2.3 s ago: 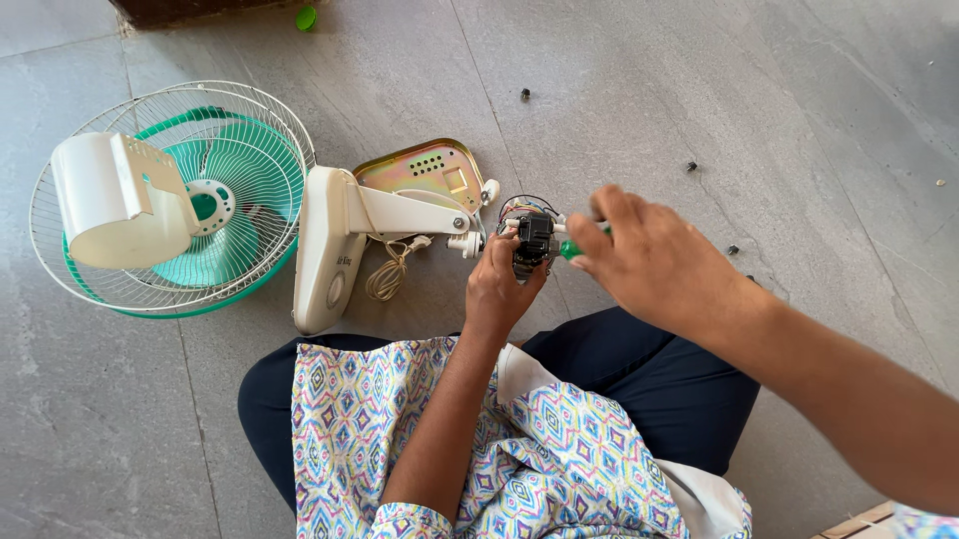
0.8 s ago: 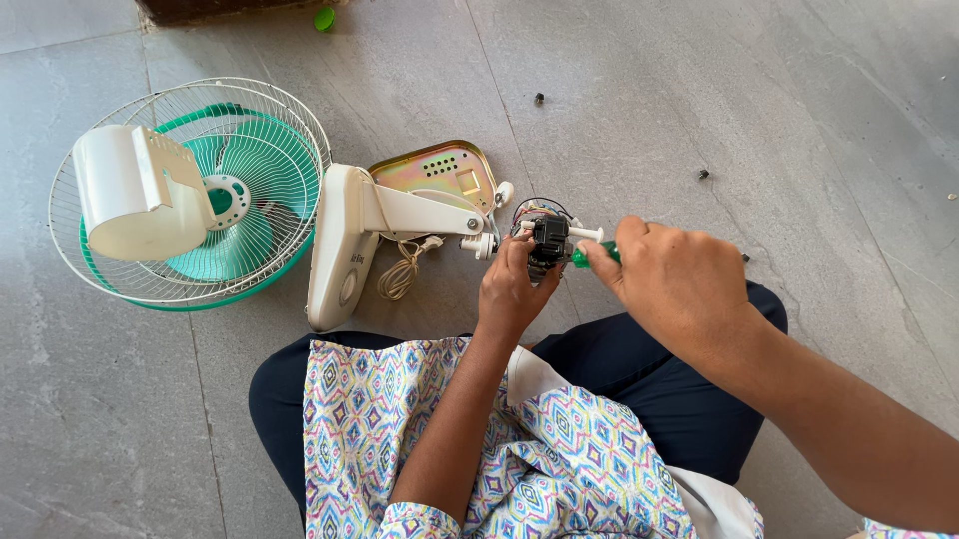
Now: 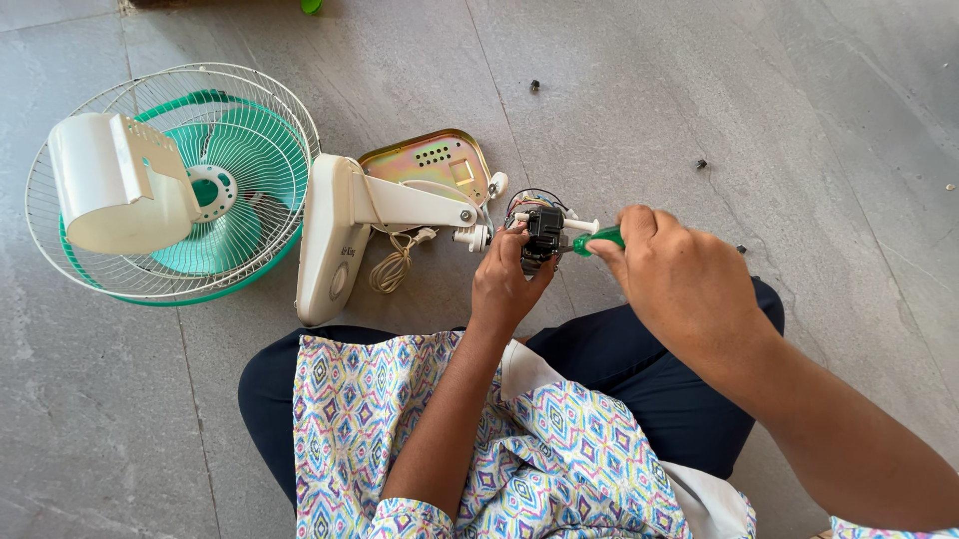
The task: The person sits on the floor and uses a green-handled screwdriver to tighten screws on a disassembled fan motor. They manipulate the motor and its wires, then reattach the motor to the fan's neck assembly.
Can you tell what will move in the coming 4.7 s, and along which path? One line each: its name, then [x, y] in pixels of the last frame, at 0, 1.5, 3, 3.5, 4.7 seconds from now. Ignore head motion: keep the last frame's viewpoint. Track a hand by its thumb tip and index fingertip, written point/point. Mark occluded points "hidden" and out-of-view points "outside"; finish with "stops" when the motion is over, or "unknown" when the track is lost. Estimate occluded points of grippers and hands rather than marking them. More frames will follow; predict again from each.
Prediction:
right hand: [592, 250]/[635, 242] [610, 258]/[601, 237] [597, 240]/[631, 216] [595, 253]/[594, 222] [593, 261]/[588, 227]

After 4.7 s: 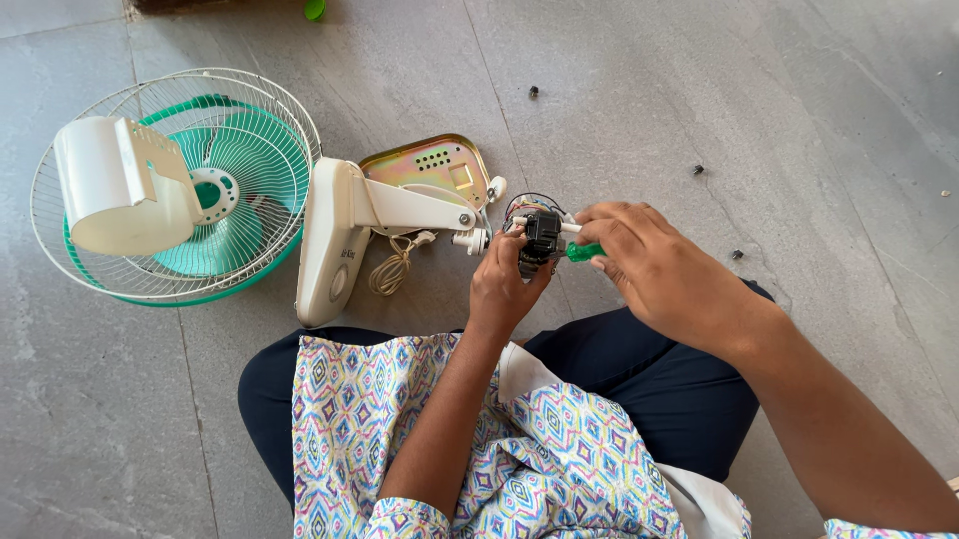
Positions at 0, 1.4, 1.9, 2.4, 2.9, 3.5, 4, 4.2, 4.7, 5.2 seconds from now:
green-handled screwdriver: [581, 250] [565, 252] [565, 254] [571, 249] [548, 238] [564, 233] [555, 246] [551, 252] [560, 253] hidden
right hand: [590, 265]/[585, 232] [556, 263]/[581, 239] [559, 265]/[582, 239] [548, 239]/[590, 238] [550, 247]/[559, 217] [544, 238]/[567, 209] [536, 250]/[548, 222] [560, 265]/[550, 224] [537, 258]/[570, 239] [558, 284]/[552, 246]

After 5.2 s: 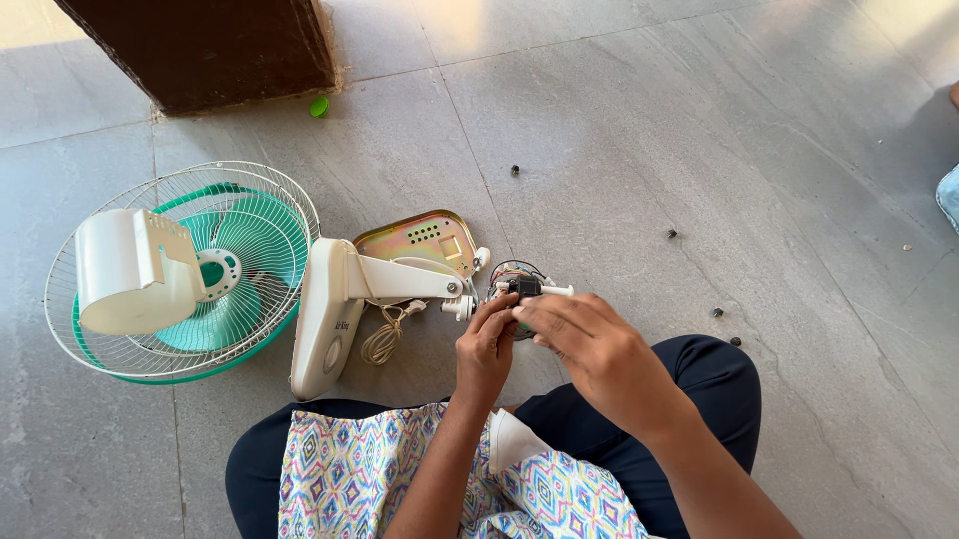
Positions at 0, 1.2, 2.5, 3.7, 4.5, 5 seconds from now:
green-handled screwdriver: hidden [536, 319] [531, 314] [526, 311] [531, 268] [546, 259]
exposed fan motor: [520, 292] [520, 293] [514, 291] [507, 275] [499, 295] [500, 291]
left hand: [515, 317]/[517, 306] [517, 318]/[515, 310] [515, 319]/[509, 318] [500, 297]/[480, 253] [523, 324]/[479, 262] [523, 324]/[477, 262]
right hand: [533, 346]/[523, 309] [532, 336]/[536, 302] [543, 338]/[527, 294] [508, 325]/[522, 294] [536, 275]/[523, 243] [524, 258]/[549, 232]

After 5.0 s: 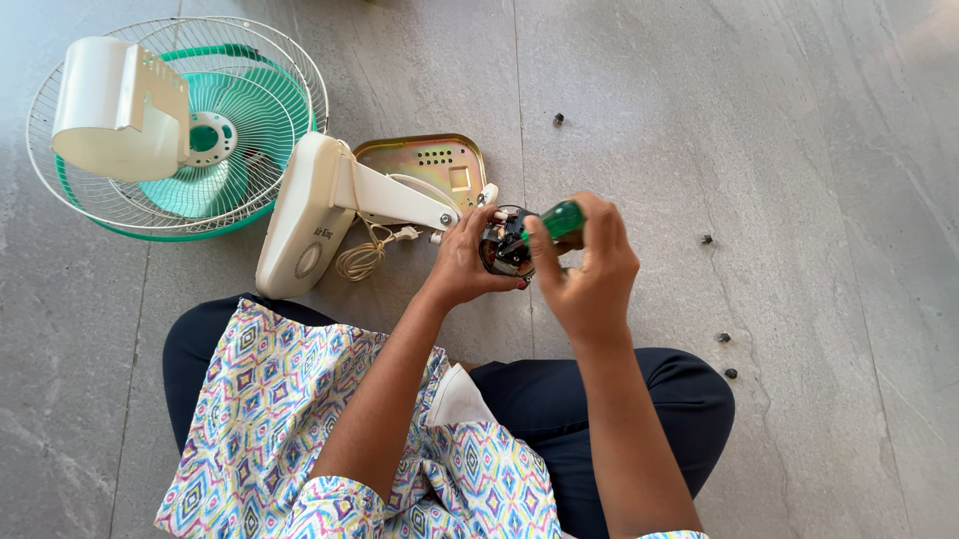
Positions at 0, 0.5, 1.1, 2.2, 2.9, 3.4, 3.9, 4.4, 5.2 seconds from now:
green-handled screwdriver: [551, 226] [551, 225] [530, 226] [561, 203] [570, 243] [595, 227] [593, 231] [574, 230] [542, 223]
right hand: [528, 217]/[565, 198] [567, 208]/[556, 210] [575, 182]/[558, 198] [544, 161]/[547, 194] [637, 191]/[622, 217] [583, 202]/[577, 228] [575, 208]/[571, 231] [554, 203]/[554, 225] [580, 197]/[562, 196]

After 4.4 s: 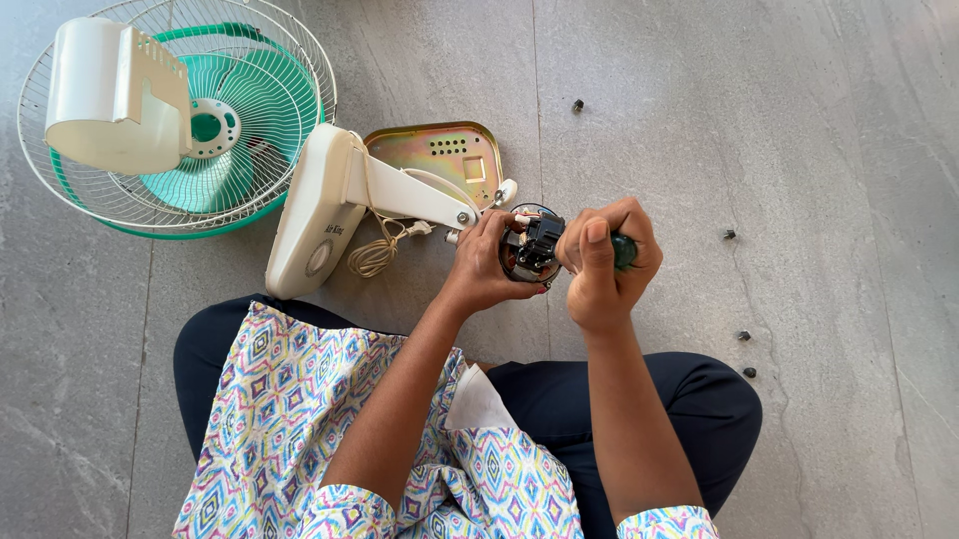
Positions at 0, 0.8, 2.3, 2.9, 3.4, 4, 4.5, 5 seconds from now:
green-handled screwdriver: [616, 252] [580, 243] [581, 272] [624, 320] stops
exposed fan motor: [535, 246] [537, 246] [534, 256] [525, 267] [528, 268] [525, 265] [525, 252] [527, 260]
left hand: [539, 293]/[521, 225] [541, 294]/[521, 226] [535, 305]/[510, 226] [458, 298]/[444, 232] [324, 230]/[279, 203] [321, 224]/[304, 206] [321, 223]/[287, 196] [323, 227]/[295, 207]
right hand: [597, 225]/[592, 244] [627, 219]/[603, 214] [569, 289]/[579, 268] [501, 318]/[535, 238] [506, 316]/[533, 241] [508, 310]/[532, 236] [504, 302]/[521, 236] [515, 284]/[526, 248]

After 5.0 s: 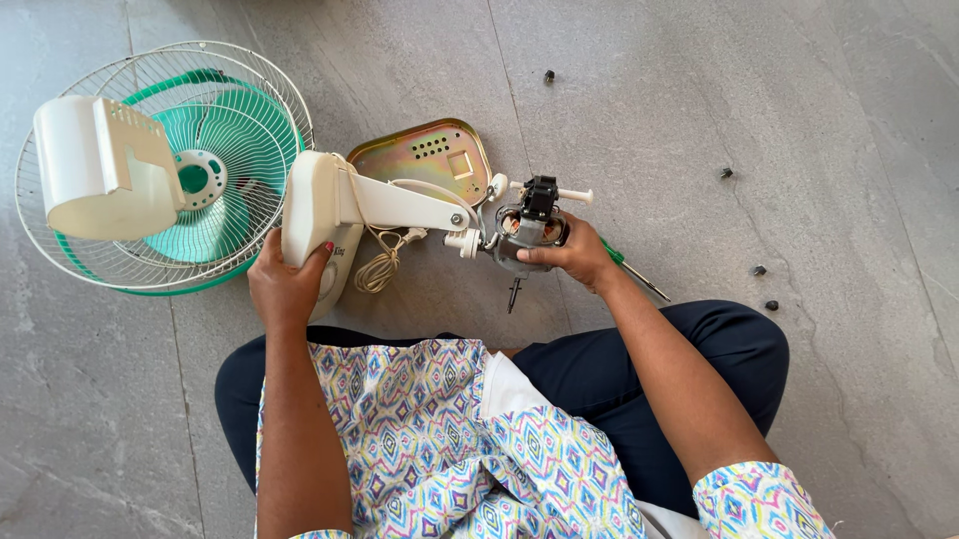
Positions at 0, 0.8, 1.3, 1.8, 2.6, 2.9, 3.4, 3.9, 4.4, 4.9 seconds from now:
exposed fan motor: [530, 234] [522, 229] [528, 226] [527, 232] [543, 214] [538, 217] [544, 217] [540, 211] [548, 213] [552, 212]
cream fan base with neck: [339, 210] [336, 211] [337, 211] [330, 221] [332, 249] [334, 258] [349, 255] [340, 248] [343, 251] [347, 252]
left hand: [328, 247]/[297, 234] [327, 250]/[270, 230] [426, 207]/[426, 222] [420, 191]/[417, 196] [399, 221]/[413, 216] [419, 232]/[420, 222] [455, 248]/[436, 239] [512, 263]/[495, 252] [507, 218]/[497, 168] [522, 240]/[535, 196]
right hand: [523, 260]/[527, 222] [518, 236]/[520, 235] [516, 228]/[518, 233] [525, 220]/[521, 227] [523, 258]/[548, 188] [527, 263]/[535, 195] [536, 258]/[543, 193] [535, 253]/[542, 187] [535, 260]/[543, 192] [532, 262]/[540, 207]

